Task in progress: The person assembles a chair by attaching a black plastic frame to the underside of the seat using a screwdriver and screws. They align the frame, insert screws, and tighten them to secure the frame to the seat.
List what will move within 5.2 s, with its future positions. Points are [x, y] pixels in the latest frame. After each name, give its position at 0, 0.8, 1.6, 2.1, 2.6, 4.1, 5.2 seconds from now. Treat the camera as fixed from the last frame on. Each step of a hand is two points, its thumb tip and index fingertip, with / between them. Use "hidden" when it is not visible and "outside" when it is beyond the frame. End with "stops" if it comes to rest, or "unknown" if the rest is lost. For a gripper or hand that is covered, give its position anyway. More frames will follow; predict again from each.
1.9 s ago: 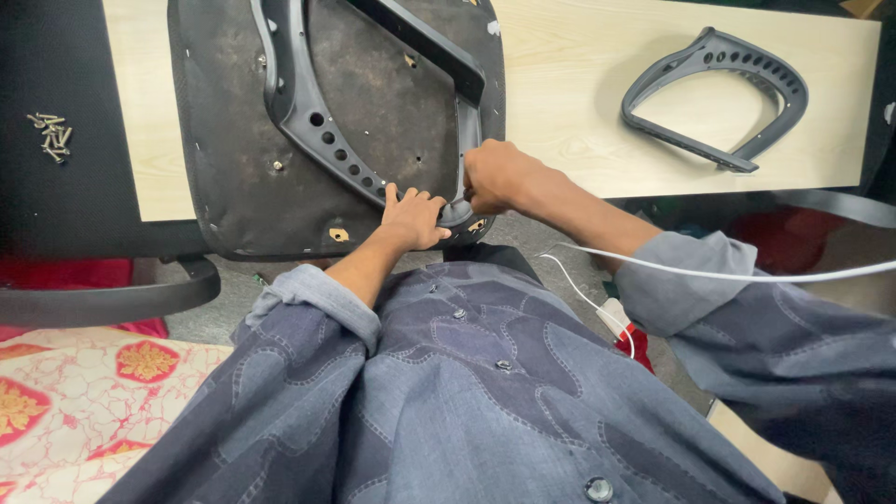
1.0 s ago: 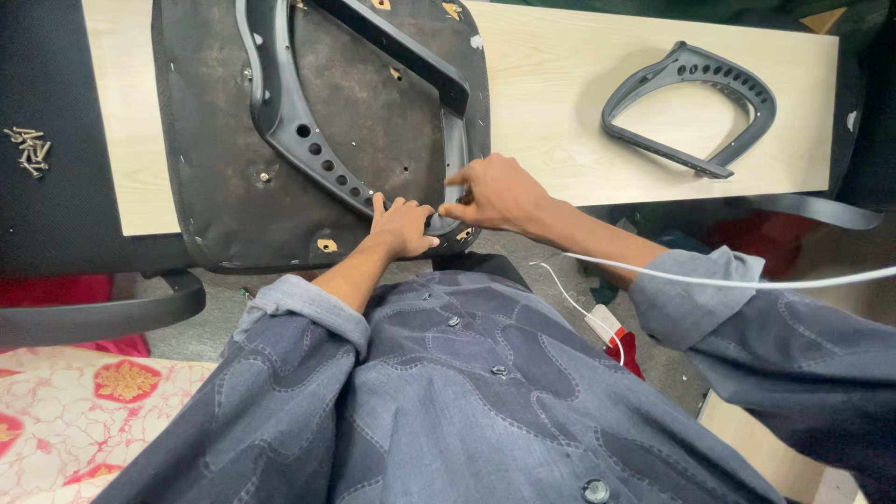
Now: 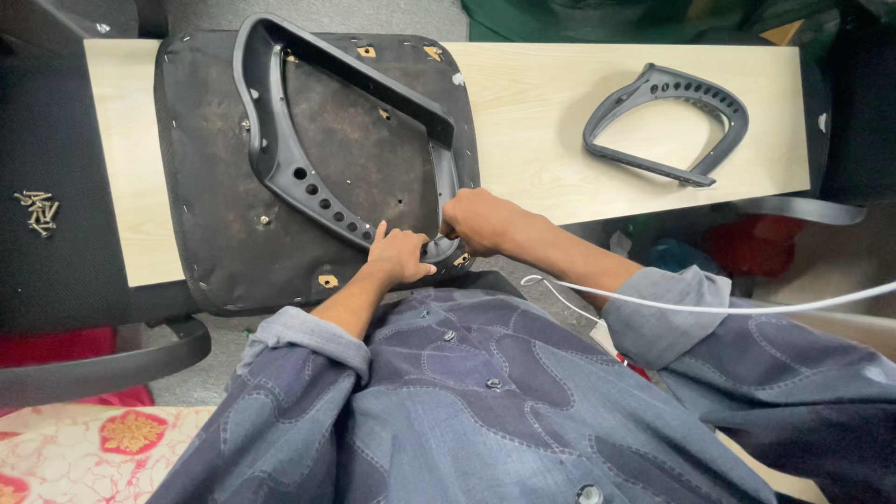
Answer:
left hand: [432, 271]/[425, 242] [435, 264]/[430, 237] [441, 243]/[444, 232] [447, 249]/[446, 231] [452, 246]/[449, 223] [461, 254]/[454, 228] [464, 253]/[448, 228]
right hand: [469, 240]/[448, 234] [449, 233]/[456, 223] [437, 236]/[463, 226] [450, 242]/[445, 224] [447, 245]/[453, 222] [459, 239]/[458, 222] [458, 234]/[452, 217]

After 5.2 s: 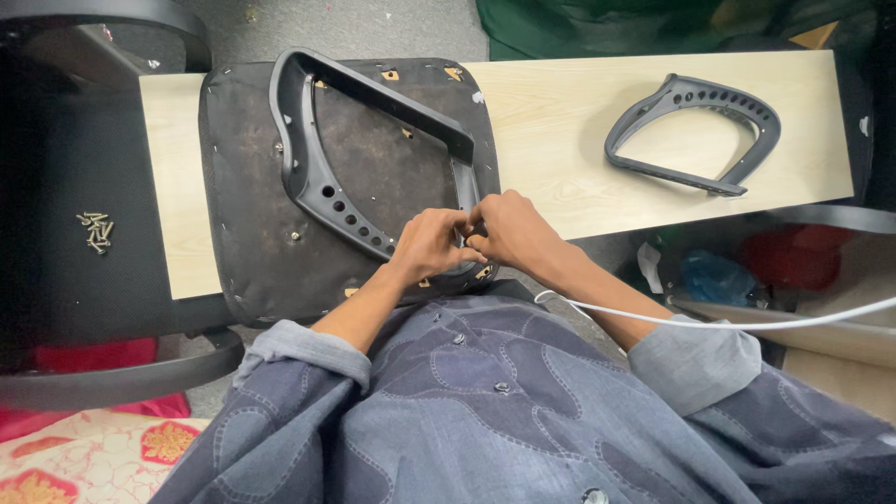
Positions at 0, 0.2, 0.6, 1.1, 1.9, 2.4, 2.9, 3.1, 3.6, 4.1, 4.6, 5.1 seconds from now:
left hand: [483, 260]/[466, 236] [475, 255]/[472, 229] [477, 250]/[471, 230] [477, 252]/[464, 228] [473, 249]/[466, 229] [471, 251]/[472, 230] [479, 253]/[474, 232] [476, 250]/[472, 232] [455, 278]/[442, 241] [444, 278]/[443, 249] stops

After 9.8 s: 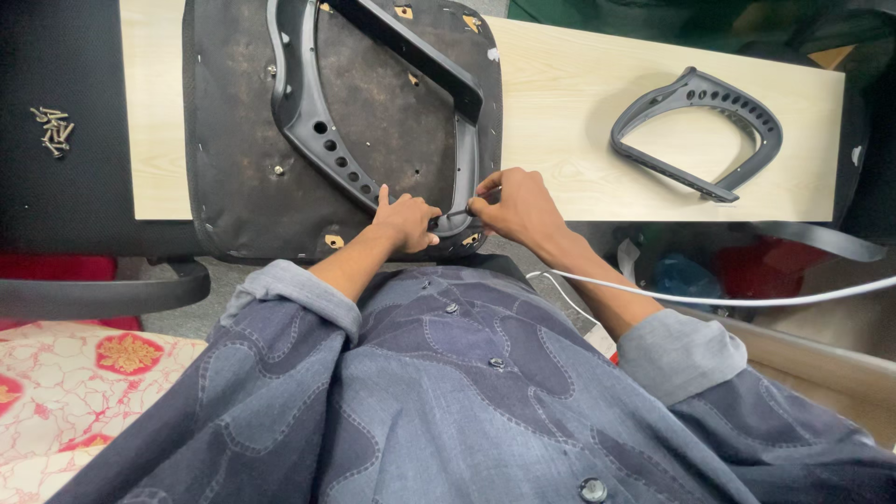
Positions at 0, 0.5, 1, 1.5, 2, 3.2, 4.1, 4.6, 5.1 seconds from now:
red and black screwdriver: [475, 206] [474, 208] [472, 202] [466, 202] [472, 198] [484, 203] [508, 204] stops
left hand: [435, 242]/[440, 213] [434, 242]/[439, 212] [431, 213]/[441, 209] [430, 217]/[437, 220] [431, 217]/[438, 218] [433, 213]/[440, 213] [439, 214]/[443, 208] [441, 226]/[441, 207] [396, 155]/[391, 165]
right hand: [474, 203]/[486, 194] [470, 220]/[474, 185] [477, 182]/[477, 200] [466, 213]/[467, 200] [460, 199]/[479, 189] [479, 206]/[487, 183] [521, 217]/[520, 180] stops

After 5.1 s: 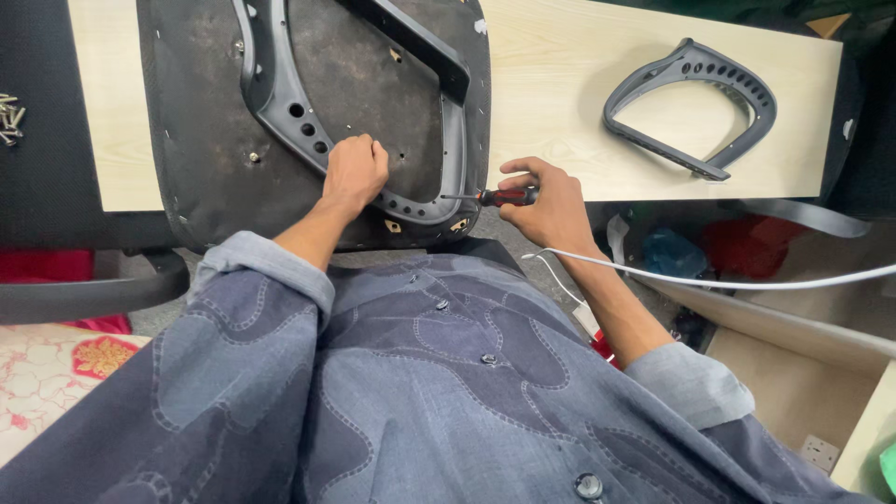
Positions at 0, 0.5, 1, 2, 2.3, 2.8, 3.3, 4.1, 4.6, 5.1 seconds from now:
black plastic armrest frame: [301, 119] [298, 122] [294, 120] [302, 119] [302, 120] [328, 154] [344, 162] [338, 162] [339, 155] [333, 154]
red and black screwdriver: [494, 197] [490, 195] [489, 193] [476, 194] [479, 195] [481, 191] [484, 191] [467, 177] [454, 157] [428, 153]
left hand: [377, 142]/[372, 152] [344, 150]/[329, 135] [349, 154]/[334, 143] [342, 127]/[251, 133] [335, 143]/[247, 130] [369, 159]/[284, 182] [388, 158]/[316, 193] [377, 166]/[319, 199] [372, 168]/[329, 189] [378, 173]/[286, 162]
right hand: [505, 210]/[504, 171] [499, 207]/[496, 172] [497, 206]/[494, 171] [479, 204]/[480, 180] [484, 205]/[485, 181] [486, 201]/[488, 178] [486, 201]/[488, 180] [466, 188]/[469, 169] [453, 163]/[458, 148] [438, 157]/[428, 149]

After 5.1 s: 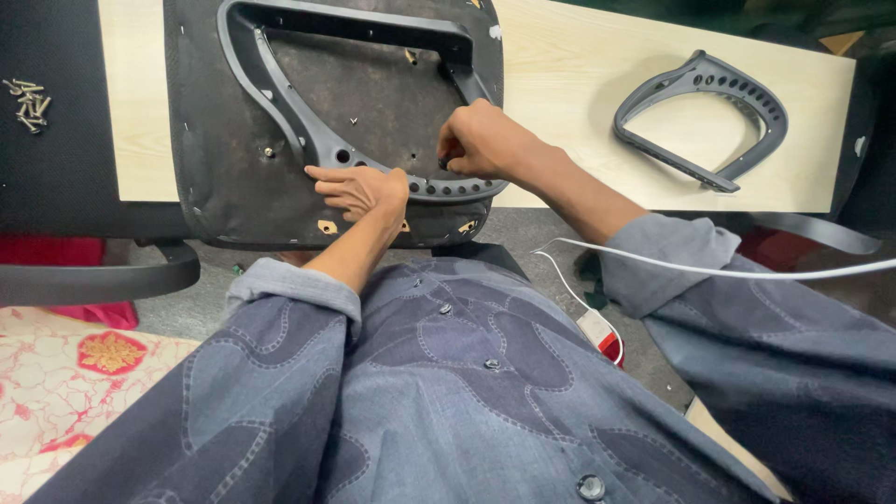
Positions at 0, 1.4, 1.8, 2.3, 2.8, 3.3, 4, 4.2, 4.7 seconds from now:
left hand: [394, 180]/[305, 167] [409, 208]/[421, 172] stops
right hand: [455, 163]/[446, 155] [446, 149]/[450, 146] [452, 149]/[432, 153] [419, 130]/[446, 158] [437, 154]/[428, 146] [446, 158]/[421, 152] [440, 156]/[456, 146] [439, 154]/[438, 140] [441, 161]/[430, 144]

